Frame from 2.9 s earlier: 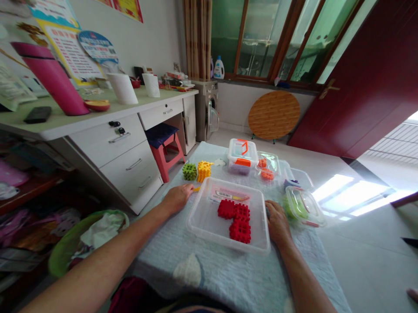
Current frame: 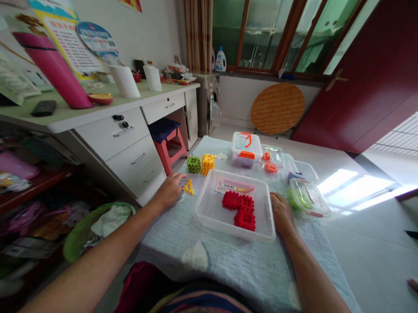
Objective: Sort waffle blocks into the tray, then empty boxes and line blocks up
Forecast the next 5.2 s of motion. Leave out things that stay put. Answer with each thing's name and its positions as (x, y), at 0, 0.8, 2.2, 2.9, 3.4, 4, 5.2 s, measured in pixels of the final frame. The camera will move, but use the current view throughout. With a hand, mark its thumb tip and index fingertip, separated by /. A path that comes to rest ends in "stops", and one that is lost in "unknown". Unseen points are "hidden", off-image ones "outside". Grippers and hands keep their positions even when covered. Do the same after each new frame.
yellow triangular waffle block: (188, 187) (206, 155) hidden hidden hidden hidden hidden
stack of yellow triangular waffle blocks: (208, 159) (208, 159) (211, 160) (212, 155) (226, 200) (226, 217) (228, 219)
left hand: (181, 187)/(188, 178) (201, 162)/(203, 155) (207, 168)/(216, 152) (210, 162)/(216, 150) (220, 207)/(233, 197) (220, 220)/(225, 218) (221, 224)/(221, 219)

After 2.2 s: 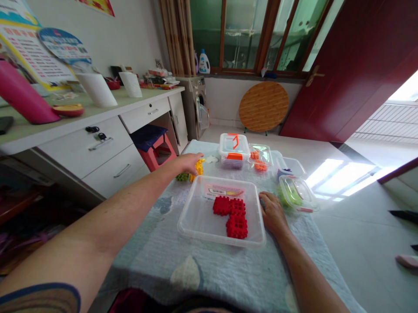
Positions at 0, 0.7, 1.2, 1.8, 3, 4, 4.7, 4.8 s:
stack of yellow triangular waffle blocks: (199, 165) (199, 160) (215, 208) (217, 225) stops
left hand: (195, 174)/(203, 157) (197, 168)/(203, 155) (208, 217)/(221, 204) (210, 230)/(216, 227) (210, 235)/(212, 227) (215, 228)/(219, 229) (192, 179)/(201, 165) (193, 181)/(200, 169)

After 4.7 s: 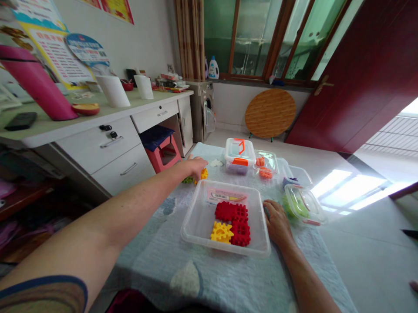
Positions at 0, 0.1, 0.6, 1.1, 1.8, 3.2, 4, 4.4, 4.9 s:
stack of yellow square waffle blocks: (202, 174) (203, 174) (205, 174) (214, 166) (216, 215) hidden (209, 208) stops
left hand: (197, 182)/(206, 169) (197, 184)/(204, 172) (201, 183)/(204, 174) (209, 179)/(215, 166) (211, 215)/(212, 210) unknown

